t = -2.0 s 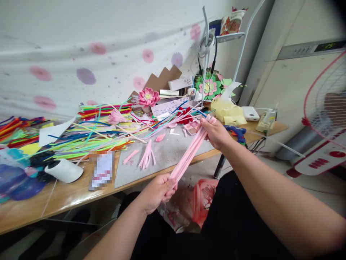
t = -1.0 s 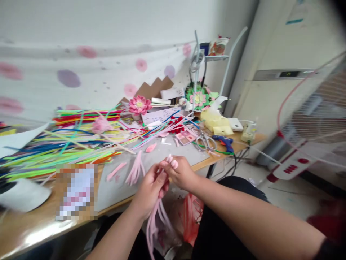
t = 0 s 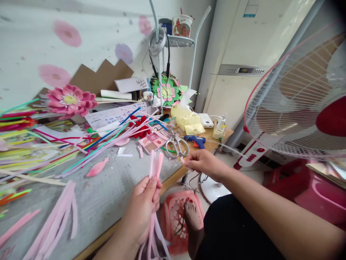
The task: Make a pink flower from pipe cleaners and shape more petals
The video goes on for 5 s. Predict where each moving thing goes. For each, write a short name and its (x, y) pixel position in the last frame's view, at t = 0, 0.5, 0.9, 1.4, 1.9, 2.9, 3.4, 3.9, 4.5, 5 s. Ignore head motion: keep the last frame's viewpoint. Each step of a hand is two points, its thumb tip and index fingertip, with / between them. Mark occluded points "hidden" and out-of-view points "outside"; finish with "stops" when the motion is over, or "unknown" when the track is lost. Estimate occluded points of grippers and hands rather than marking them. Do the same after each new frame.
bunch of long pink pipe cleaners: (152, 209) (158, 210) (154, 217) (148, 219) (144, 222) (123, 245) (126, 230) (145, 217) (141, 217) outside
silver scissors: (175, 143) (175, 143) (175, 143) (175, 143) (175, 143) (196, 152) (199, 199) (199, 187) (195, 180) (179, 164)
left hand: (160, 175)/(161, 187) (159, 177)/(162, 185) (156, 181)/(157, 184) (151, 181)/(153, 184) (147, 180)/(149, 189) (136, 181)/(139, 193) (149, 167)/(151, 178) (172, 167)/(172, 176) (172, 166)/(169, 176) (145, 198)/(141, 208)
right hand: (183, 164)/(189, 169) (160, 166)/(163, 171) (154, 169)/(158, 174) (150, 170)/(153, 175) (161, 152)/(161, 156) (185, 160)/(186, 156) (201, 215)/(181, 191) (193, 197)/(186, 188) (187, 189)/(191, 187) (184, 170)/(179, 158)

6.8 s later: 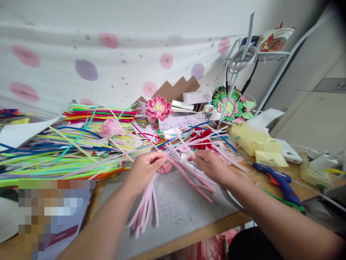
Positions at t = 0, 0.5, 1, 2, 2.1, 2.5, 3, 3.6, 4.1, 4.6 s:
pink pipe cleaner: hidden (183, 190) (169, 162) (174, 166) (173, 166) (177, 162) (183, 163) (180, 166) (180, 191) (178, 206)
left hand: (167, 159)/(169, 163) (164, 159)/(165, 164) (166, 162)/(167, 163) (167, 163)/(166, 166) (166, 161)/(164, 165) (166, 161)/(163, 163) (169, 163)/(171, 159) (168, 162)/(168, 164) (175, 194)/(179, 189) (188, 193)/(185, 205)
right hand: (191, 158)/(191, 166) (180, 172)/(170, 161) (180, 168)/(177, 169) (192, 171)/(184, 167) (192, 171)/(183, 167) (196, 167)/(188, 164) (202, 163)/(194, 163) (193, 171)/(191, 169) (199, 183)/(203, 186) (201, 192)/(192, 184)

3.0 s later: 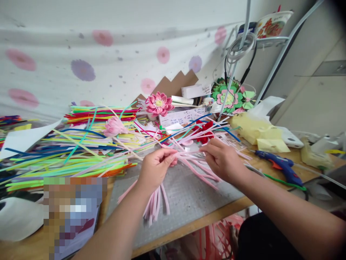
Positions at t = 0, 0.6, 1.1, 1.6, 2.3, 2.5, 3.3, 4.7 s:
pink pipe cleaner: (188, 154) (186, 157) (188, 180) (187, 191) (179, 183) (154, 179) hidden hidden
left hand: (175, 155)/(177, 151) (174, 153)/(174, 156) (184, 182)/(187, 178) (196, 180)/(194, 191) (187, 176)/(183, 185) (164, 168)/(157, 177) (176, 157)/(179, 154) (176, 158)/(178, 162)
right hand: (206, 152)/(198, 153) (198, 161)/(196, 159) (206, 171)/(209, 174) (208, 177)/(199, 171) (197, 150)/(193, 157) (192, 167)/(195, 167) (184, 169)/(183, 167) (189, 165)/(197, 175)

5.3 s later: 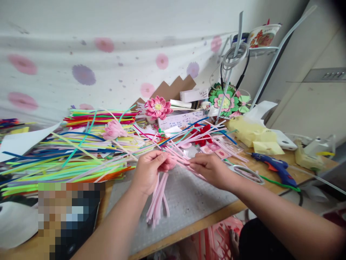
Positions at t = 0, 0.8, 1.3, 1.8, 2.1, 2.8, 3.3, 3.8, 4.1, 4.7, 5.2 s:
pink pipe cleaner: (180, 160) (178, 156) (175, 173) (186, 170) (186, 175) (156, 185) hidden hidden hidden hidden hidden
pink pipe cleaner: hidden hidden hidden hidden hidden hidden hidden (191, 194) (199, 188) (174, 159) (176, 160)
left hand: (170, 155)/(170, 158) (166, 154)/(165, 160) (173, 164)/(180, 162) (185, 172)/(185, 178) (190, 177)/(188, 187) (164, 179)/(154, 188) (165, 163)/(161, 170) (173, 159)/(173, 159) (173, 158)/(177, 161) (172, 157)/(174, 164) (170, 155)/(170, 159)
right hand: (189, 165)/(187, 170) (193, 157)/(194, 160) (194, 171)/(199, 174) (189, 175)/(187, 172) (194, 176)/(188, 176) (189, 167)/(195, 167) (197, 156)/(199, 160) (184, 185)/(181, 186) (187, 192)/(184, 190) (188, 166)/(179, 163) (187, 164)/(180, 162)

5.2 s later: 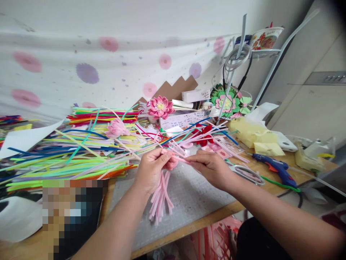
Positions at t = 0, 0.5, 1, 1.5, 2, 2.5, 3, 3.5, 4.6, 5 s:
pink pipe cleaner: (180, 158) (178, 157) (176, 156) (178, 157) (162, 186) hidden hidden hidden hidden hidden
pink pipe cleaner: hidden hidden hidden hidden hidden (186, 155) (193, 162) (180, 164) (174, 156) (175, 155)
left hand: (174, 153)/(174, 157) (171, 152)/(172, 156) (167, 150)/(165, 154) (167, 150)/(166, 153) (166, 165)/(160, 172) (171, 156)/(171, 161) (174, 156)/(175, 158) (177, 157)/(179, 160) (165, 149)/(165, 150) (164, 148)/(164, 149)
right hand: (190, 162)/(183, 161) (188, 162)/(191, 165) (188, 165)/(186, 156) (186, 166)/(194, 170) (193, 166)/(193, 164) (192, 162)/(185, 156) (190, 172)/(183, 174) (186, 171)/(195, 179) (188, 166)/(180, 153) (187, 160)/(185, 161)

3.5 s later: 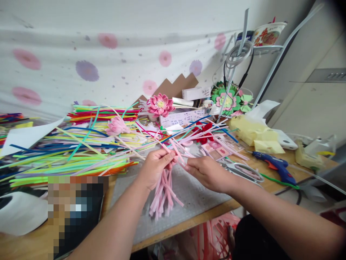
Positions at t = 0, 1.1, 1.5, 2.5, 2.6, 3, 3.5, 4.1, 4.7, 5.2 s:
pink pipe cleaner: (180, 161) (174, 153) (175, 152) (164, 183) (165, 185) hidden hidden hidden hidden hidden
pink pipe cleaner: hidden hidden hidden (187, 155) (188, 155) (190, 153) (191, 184) (196, 176) (178, 155) (178, 159)
left hand: (176, 154)/(178, 157) (165, 146)/(165, 147) (164, 146)/(164, 147) (165, 161)/(160, 166) (164, 161)/(156, 166) (168, 152)/(167, 158) (172, 152)/(172, 154) (173, 153)/(173, 155) (174, 152)/(175, 156) (171, 151)/(172, 151)
right hand: (185, 168)/(194, 176) (187, 163)/(180, 151) (187, 157)/(185, 158) (195, 162)/(196, 161) (194, 161)/(195, 159) (195, 155)/(195, 158) (186, 174)/(181, 172) (186, 172)/(179, 170) (185, 162)/(190, 172) (187, 163)/(187, 171)

